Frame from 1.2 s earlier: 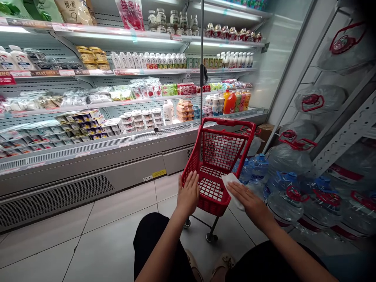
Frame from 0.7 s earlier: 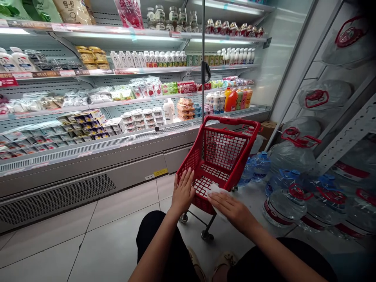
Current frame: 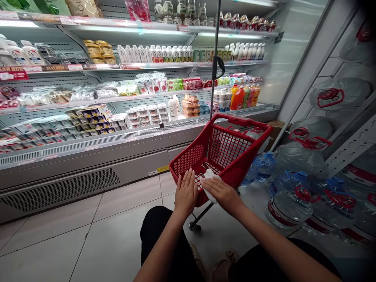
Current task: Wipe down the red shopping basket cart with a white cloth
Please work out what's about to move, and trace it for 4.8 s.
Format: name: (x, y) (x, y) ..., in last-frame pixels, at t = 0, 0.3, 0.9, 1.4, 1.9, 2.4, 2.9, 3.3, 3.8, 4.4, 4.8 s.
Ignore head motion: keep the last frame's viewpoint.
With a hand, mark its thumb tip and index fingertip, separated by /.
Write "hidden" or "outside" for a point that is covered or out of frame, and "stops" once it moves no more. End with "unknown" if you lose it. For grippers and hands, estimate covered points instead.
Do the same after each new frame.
red shopping basket cart: (216, 162) (216, 160) (223, 170) (229, 165) (232, 164) (224, 158) (218, 157) (212, 160) (208, 159) (210, 158) (212, 156)
white cloth: (210, 182) (224, 171) (247, 172) (249, 172) (276, 159) (224, 168) (233, 159) (218, 178) (225, 166) (241, 175) (238, 180)
left hand: (195, 184)/(196, 170) (184, 181)/(184, 167) (192, 181)/(189, 166) (238, 192)/(233, 172) (230, 195)/(229, 175) (207, 186)/(204, 169) (203, 190)/(195, 173) (213, 205)/(208, 180) (202, 191)/(200, 170) (203, 189)/(205, 173) (215, 197)/(214, 181)
right hand: (214, 189)/(201, 181) (227, 178)/(214, 169) (252, 183)/(237, 170) (256, 187)/(242, 171) (274, 176)/(262, 156) (233, 183)/(218, 168) (237, 173)/(224, 157) (229, 192)/(212, 179) (232, 180)/(217, 164) (253, 194)/(238, 174) (242, 203)/(230, 180)

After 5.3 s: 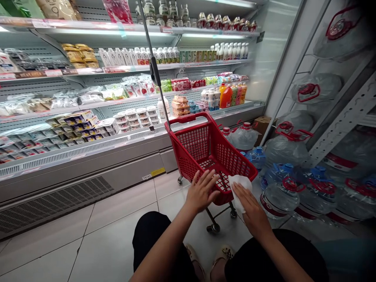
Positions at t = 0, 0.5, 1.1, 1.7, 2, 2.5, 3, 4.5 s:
red shopping basket cart: (206, 158) (211, 157) (203, 163) (193, 165) (190, 167) (191, 166) (190, 168) (192, 164)
white cloth: (240, 187) (241, 186) (234, 178) (212, 171) (211, 172) (192, 170) (196, 173) (219, 174)
left hand: (218, 193)/(220, 176) (220, 176)/(222, 164) (222, 187)/(226, 170) (194, 180)/(195, 164) (179, 175)/(183, 159) (184, 178)/(186, 161) (184, 182)/(181, 163) (184, 184)/(188, 164)
right hand: (246, 208)/(233, 186) (246, 206)/(234, 187) (232, 190)/(225, 172) (214, 182)/(203, 166) (214, 182)/(202, 166) (193, 180)/(183, 166) (199, 181)/(189, 166) (219, 181)/(209, 167)

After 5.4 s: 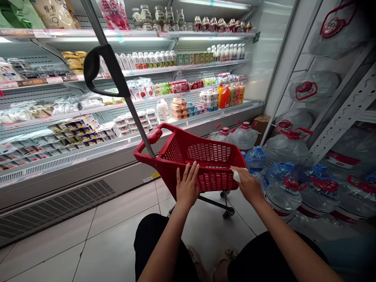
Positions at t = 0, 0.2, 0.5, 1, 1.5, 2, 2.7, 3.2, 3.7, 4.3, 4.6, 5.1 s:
red shopping basket cart: (191, 161) (192, 160) (191, 159) (193, 160) (191, 159) (193, 161) (197, 158) (204, 159) (205, 163) (203, 166) stops
white cloth: (236, 175) (241, 173) (229, 185) (238, 175) (229, 184) (216, 187) (216, 180) (219, 172) (223, 166) (203, 182) (219, 163) (211, 166)
left hand: (194, 184)/(199, 165) (199, 181)/(199, 163) (215, 186)/(213, 170) (206, 184)/(202, 169) (206, 187)/(200, 172) (191, 186)/(193, 172) (214, 193)/(213, 177) (217, 192)/(211, 174) (219, 202)/(208, 179) (212, 194)/(196, 173) (197, 191)/(189, 173) (197, 186)/(189, 169)
right hand: (238, 179)/(230, 167) (241, 182)/(234, 168) (234, 193)/(223, 177) (240, 190)/(229, 173) (233, 185)/(222, 176) (228, 198)/(212, 187) (225, 198)/(211, 190) (228, 186)/(214, 178) (226, 176)/(215, 171) (202, 194)/(192, 186) (229, 172)/(216, 164) (221, 174)/(209, 168)

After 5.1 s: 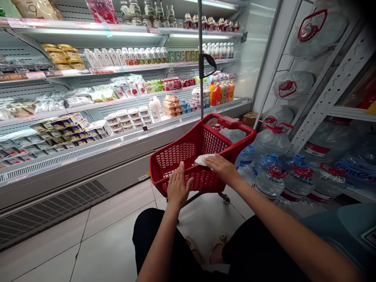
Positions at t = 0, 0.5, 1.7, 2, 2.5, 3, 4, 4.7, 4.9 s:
red shopping basket cart: (199, 160) (198, 161) (189, 153) (194, 153) (201, 152) (202, 155) (196, 157) (188, 161) (185, 161)
white cloth: (204, 159) (213, 157) (216, 154) (239, 138) (209, 148) (211, 144) (234, 143) (217, 159) (209, 161)
left hand: (192, 178)/(184, 163) (209, 176)/(204, 160) (206, 161)/(204, 150) (201, 158)/(196, 150) (206, 158)/(196, 141) (208, 156)/(197, 139) (193, 156)/(193, 143) (186, 161)/(193, 153) (187, 157)/(191, 153)
right hand: (214, 166)/(202, 162) (225, 165)/(213, 157) (235, 157)/(217, 151) (255, 147)/(240, 134) (209, 162)/(199, 150) (205, 159)/(198, 145) (230, 149)/(221, 142) (219, 166)/(208, 159) (213, 177)/(210, 162)

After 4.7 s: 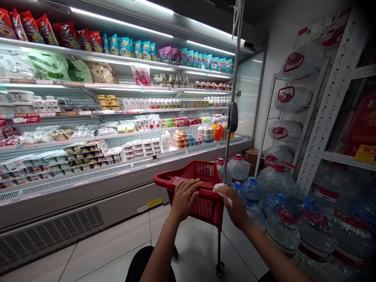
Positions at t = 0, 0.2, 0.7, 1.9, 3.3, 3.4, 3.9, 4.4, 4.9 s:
white cloth: (222, 191) (216, 192) (214, 188) (196, 194) (233, 199) (238, 200) (220, 200) (218, 203) (234, 207)
left hand: (196, 191)/(201, 183) (196, 186)/(199, 183) (205, 192)/(205, 197) (179, 194)/(188, 178) (183, 203)/(190, 188) (186, 204)/(191, 189) (189, 206)/(195, 190) (191, 208)/(192, 194) (187, 205)/(189, 190)
right hand: (224, 199)/(215, 191) (219, 210)/(216, 194) (211, 202)/(212, 188) (200, 201)/(196, 188) (233, 208)/(227, 194) (236, 208)/(231, 193) (220, 209)/(213, 194) (215, 208)/(209, 196) (230, 210)/(224, 200)

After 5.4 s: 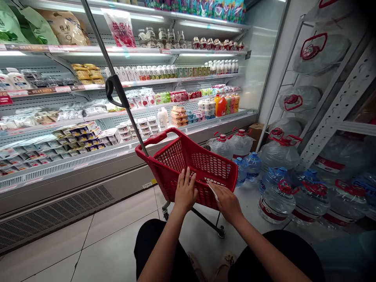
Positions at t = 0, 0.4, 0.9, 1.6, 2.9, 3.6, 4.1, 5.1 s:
red shopping basket cart: (188, 170) (191, 170) (196, 173) (200, 170) (206, 170) (207, 167) (207, 166) (208, 169)
white cloth: (213, 190) (212, 193) (235, 185) (238, 186) (218, 173) (221, 166) (210, 176) (245, 155)
left hand: (194, 188)/(196, 174) (199, 183)/(191, 171) (203, 190)/(199, 178) (204, 189)/(208, 175) (195, 183)/(188, 170) (196, 187)/(191, 173) (191, 188)/(186, 174) (183, 187)/(178, 173)
right hand: (219, 197)/(208, 182) (222, 210)/(208, 196) (246, 201)/(229, 186) (250, 196)/(234, 184) (235, 187)/(219, 179) (227, 180)/(214, 169) (216, 186)/(203, 178) (256, 165)/(243, 152)

